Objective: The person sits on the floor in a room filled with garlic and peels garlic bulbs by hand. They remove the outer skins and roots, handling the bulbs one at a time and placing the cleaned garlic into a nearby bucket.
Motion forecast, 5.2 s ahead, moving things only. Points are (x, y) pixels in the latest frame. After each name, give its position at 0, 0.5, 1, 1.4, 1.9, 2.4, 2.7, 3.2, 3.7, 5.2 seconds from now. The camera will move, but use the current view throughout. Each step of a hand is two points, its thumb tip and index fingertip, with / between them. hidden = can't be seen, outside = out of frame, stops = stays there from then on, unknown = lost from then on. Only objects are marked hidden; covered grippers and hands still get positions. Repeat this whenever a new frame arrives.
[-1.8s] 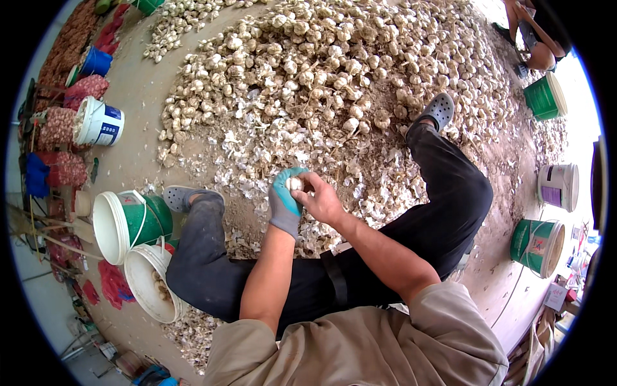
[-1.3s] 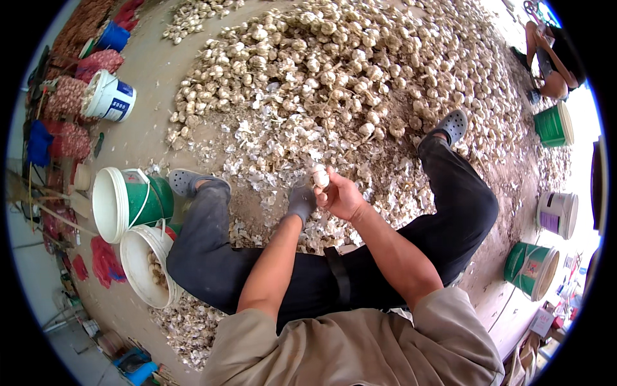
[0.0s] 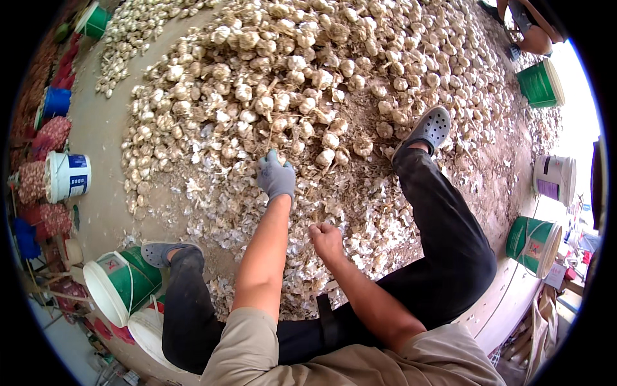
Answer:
garlic bulb with papery skin: hidden (298, 216) (281, 229) (289, 244) (282, 250) (287, 255) (292, 246) (290, 243) (273, 250) hidden
left hand: (284, 163)/(273, 153) (288, 215)/(290, 202) (276, 227)/(281, 222) (259, 231)/(286, 222) (269, 230)/(285, 231) (278, 238)/(288, 237) (292, 252)/(299, 232) (279, 247)/(287, 235) (263, 233)/(267, 234) (259, 237)/(268, 233)
right hand: (310, 225)/(309, 231) (304, 200)/(297, 195) (288, 230)/(277, 238) (297, 221)/(284, 250) (279, 251)/(283, 259) (288, 271)/(288, 265) (294, 264)/(287, 247) (287, 258)/(294, 248) (273, 265)/(286, 254) (273, 253)/(271, 232)

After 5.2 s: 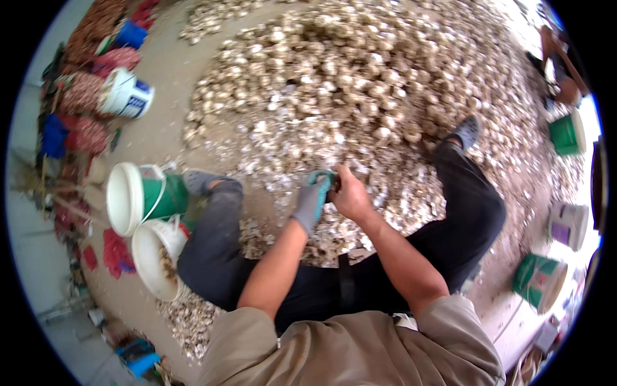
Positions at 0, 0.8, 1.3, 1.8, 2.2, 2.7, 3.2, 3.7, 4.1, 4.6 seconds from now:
garlic bulb with short stem: hidden hidden hidden (330, 130) (360, 162) (356, 180) (362, 182) (367, 180) (339, 165) (344, 177)
small knife: hidden hidden hidden hidden hidden hidden hidden hidden (354, 182) (353, 201)
left hand: (329, 171)/(335, 173) (255, 150)/(256, 148) (357, 197)/(352, 177) (336, 134)/(332, 135) (360, 164)/(360, 170) (342, 159)/(351, 163) (358, 167)/(365, 177) (368, 169)/(375, 165) (347, 162)/(348, 156) (330, 152)/(348, 158)
right hand: (334, 189)/(339, 171) (333, 195)/(338, 193) (353, 181)/(354, 182) (358, 175)/(356, 180) (370, 163)/(354, 169) (358, 175)/(352, 180) (353, 183)/(352, 189) (356, 193)/(359, 169) (350, 184)/(349, 173) (341, 186)/(343, 197)

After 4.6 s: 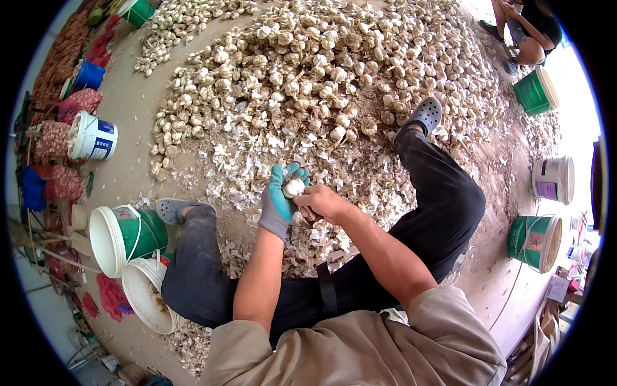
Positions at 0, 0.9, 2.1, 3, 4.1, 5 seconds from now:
garlic bulb with short stem: (294, 187) (293, 181) (293, 192) (296, 195) (246, 211) hidden
small knife: (308, 209) (306, 190) hidden hidden hidden hidden
left hand: (274, 166)/(294, 167) (291, 174)/(297, 169) (289, 175)/(296, 179) (277, 178)/(293, 179) (238, 195)/(241, 200) (284, 178)/(287, 178)
right hand: (292, 196)/(297, 207) (299, 192)/(302, 195) (302, 208)/(303, 211) (308, 210)/(308, 209) (282, 207)/(293, 203) (345, 145)/(333, 136)

